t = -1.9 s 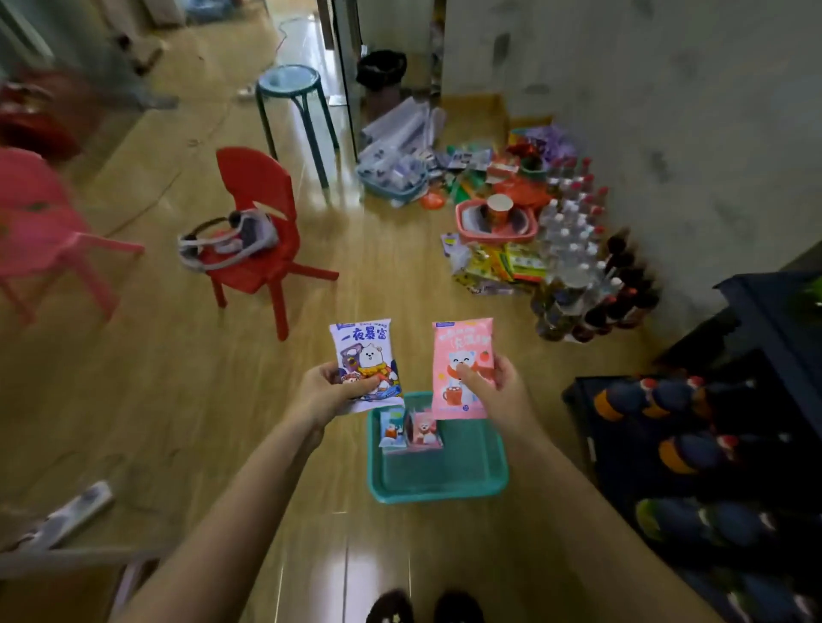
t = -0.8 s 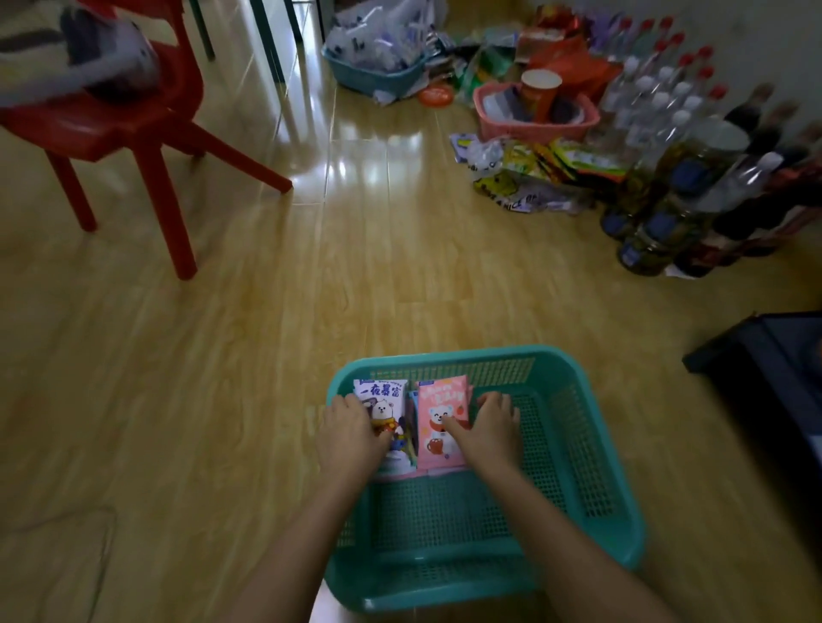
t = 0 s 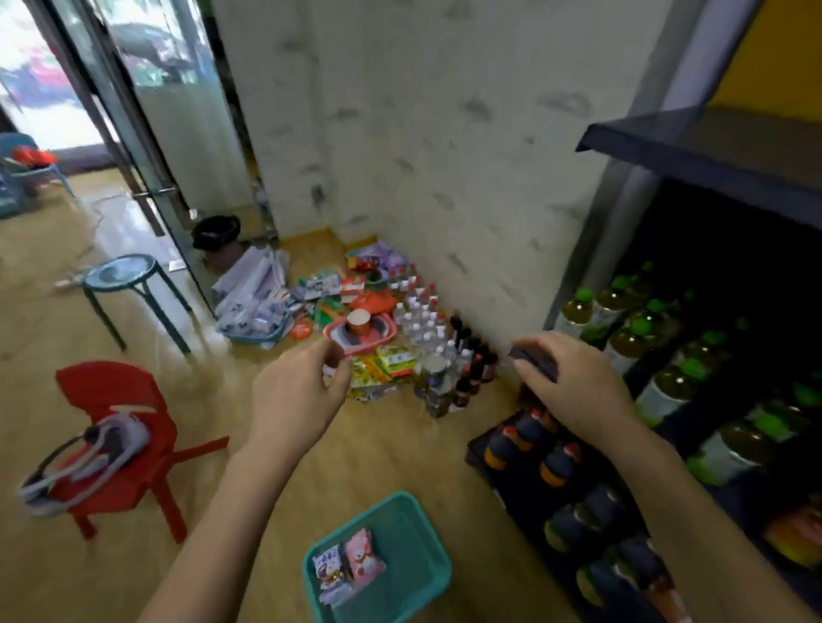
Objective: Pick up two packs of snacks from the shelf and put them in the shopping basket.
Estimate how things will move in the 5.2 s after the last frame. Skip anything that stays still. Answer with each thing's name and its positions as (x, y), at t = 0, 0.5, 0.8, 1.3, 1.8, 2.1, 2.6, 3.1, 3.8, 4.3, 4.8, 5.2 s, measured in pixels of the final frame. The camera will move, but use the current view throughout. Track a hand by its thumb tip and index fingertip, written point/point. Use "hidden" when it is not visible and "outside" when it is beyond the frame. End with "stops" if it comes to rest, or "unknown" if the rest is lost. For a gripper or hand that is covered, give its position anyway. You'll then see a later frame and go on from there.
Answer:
green bear snack pack: hidden hidden hidden hidden hidden hidden hidden hidden hidden outside (296, 569) (319, 563)
purple snack pack: hidden hidden hidden hidden hidden hidden hidden hidden hidden outside (378, 504) (362, 536)
left hand: (349, 353)/(343, 356) outside unknown
right hand: (516, 355)/(511, 338) outside unknown

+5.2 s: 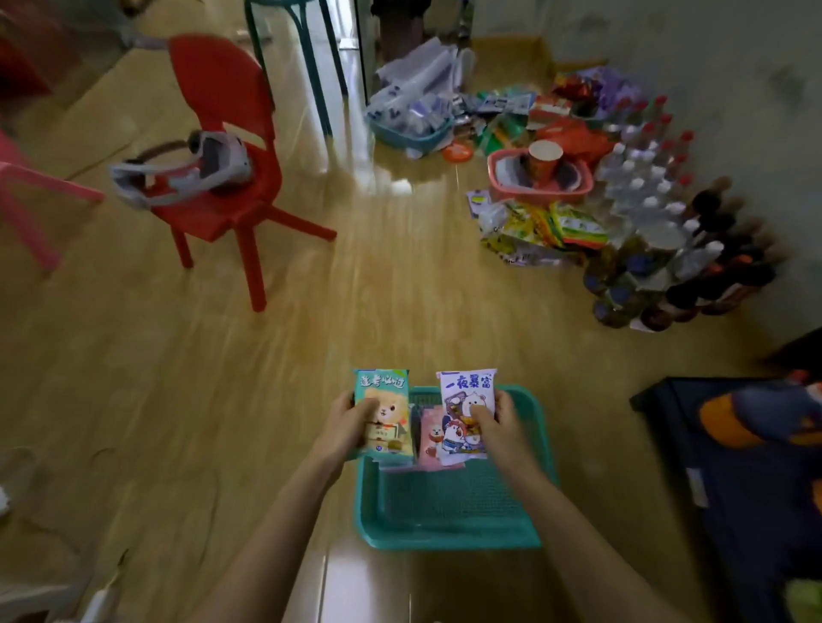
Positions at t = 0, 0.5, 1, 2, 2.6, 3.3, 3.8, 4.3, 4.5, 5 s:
green bear snack pack: (384, 415) (397, 431) (396, 439) stops
purple snack pack: (466, 415) (438, 426) stops
left hand: (375, 401)/(380, 399) (397, 419)/(390, 422) (384, 409)/(378, 397) unknown
right hand: (471, 406)/(471, 398) (439, 423)/(450, 417) (463, 413)/(466, 408) unknown

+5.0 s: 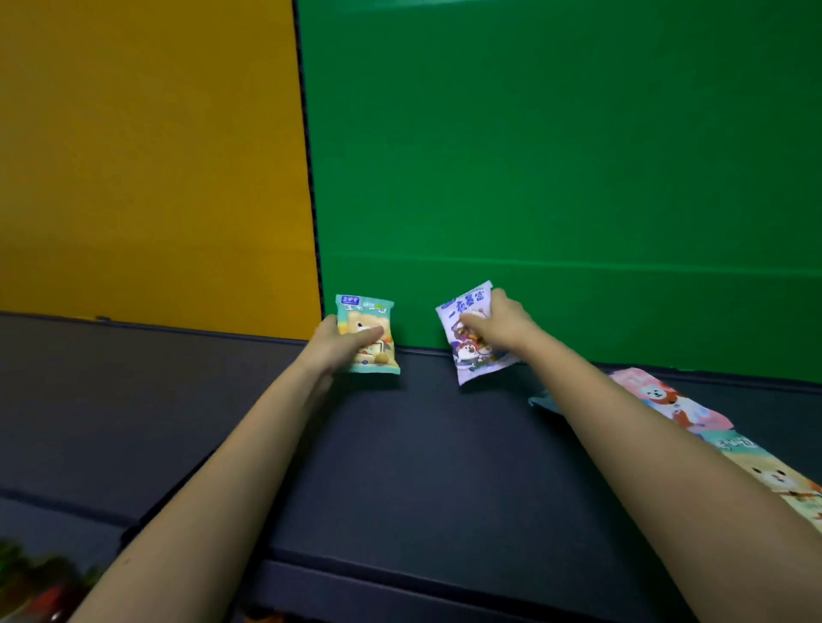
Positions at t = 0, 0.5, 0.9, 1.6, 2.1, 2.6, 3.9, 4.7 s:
green bear snack pack: (367, 334) outside hidden hidden outside outside hidden hidden
purple snack pack: (477, 333) (162, 415) outside outside outside outside outside outside
left hand: (383, 334)/(367, 328) outside unknown
right hand: (458, 317)/(478, 313) (129, 393)/(131, 402) outside outside outside outside outside unknown

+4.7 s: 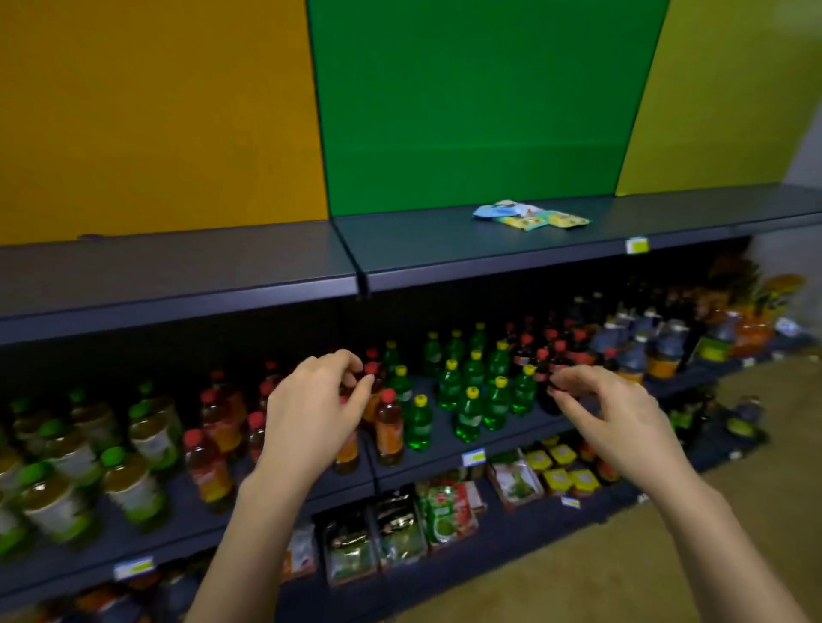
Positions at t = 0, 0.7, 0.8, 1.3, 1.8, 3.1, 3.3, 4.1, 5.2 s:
blue snack pack: (498, 211) (498, 211) (498, 211) (498, 211) (499, 211) outside outside hidden outside
green bear snack pack: (563, 220) (563, 220) (563, 220) (563, 220) (565, 217) (410, 368) (331, 535) outside outside
left hand: (372, 370)/(366, 361) (531, 284)/(520, 283) (538, 266)/(527, 266) (526, 203)/(509, 205) (516, 197)/(466, 197) (346, 607)/(340, 599) outside unknown
right hand: (553, 394)/(546, 378) (640, 297)/(630, 289) (634, 279)/(626, 273) (591, 208)/(587, 207) (552, 218)/(570, 215) (388, 377)/(372, 361) (303, 556)/(279, 523) outside outside

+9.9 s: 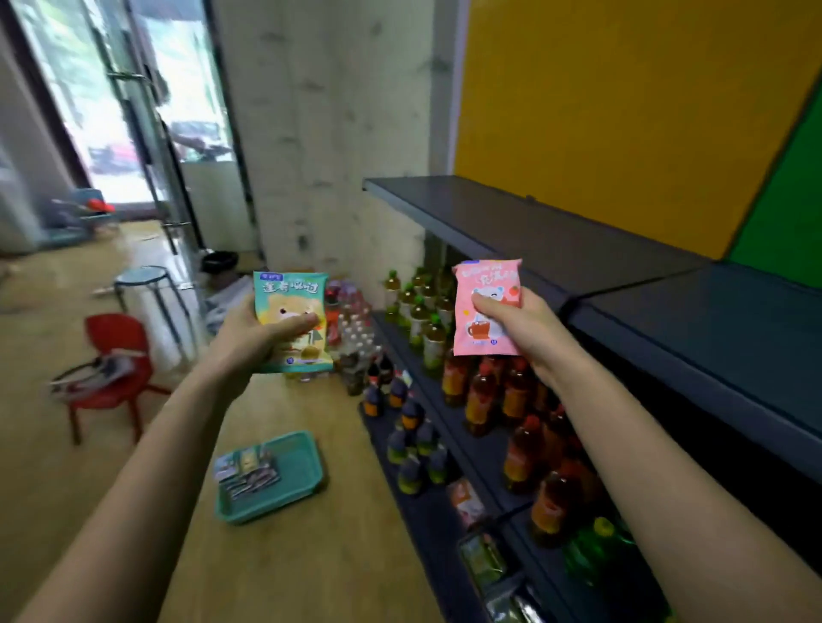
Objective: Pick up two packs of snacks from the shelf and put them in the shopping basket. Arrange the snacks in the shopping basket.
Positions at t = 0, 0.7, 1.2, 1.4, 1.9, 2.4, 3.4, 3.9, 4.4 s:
green bear snack pack: (292, 321) (108, 391) (173, 376) (195, 404) (239, 469) (247, 483) (256, 487) (246, 478) (246, 478)
pink snack pack: (487, 307) (241, 372) (237, 375) (249, 405) (283, 466) (290, 485) (275, 470) stops
left hand: (313, 322)/(301, 305) (118, 393)/(113, 385) (178, 384)/(175, 385) (199, 413)/(197, 411) (243, 478)/(241, 473) (251, 493)/(250, 488) (256, 496)/(255, 496) (221, 464)/(209, 473) (225, 464)/(210, 466)
right hand: (474, 300)/(475, 291) (236, 368)/(237, 367) (232, 376)/(237, 376) (245, 404)/(251, 406) (282, 466)/(284, 466) (293, 481)/(300, 478) (239, 459)/(247, 455) (228, 469)/(243, 450) (235, 457)/(243, 458)

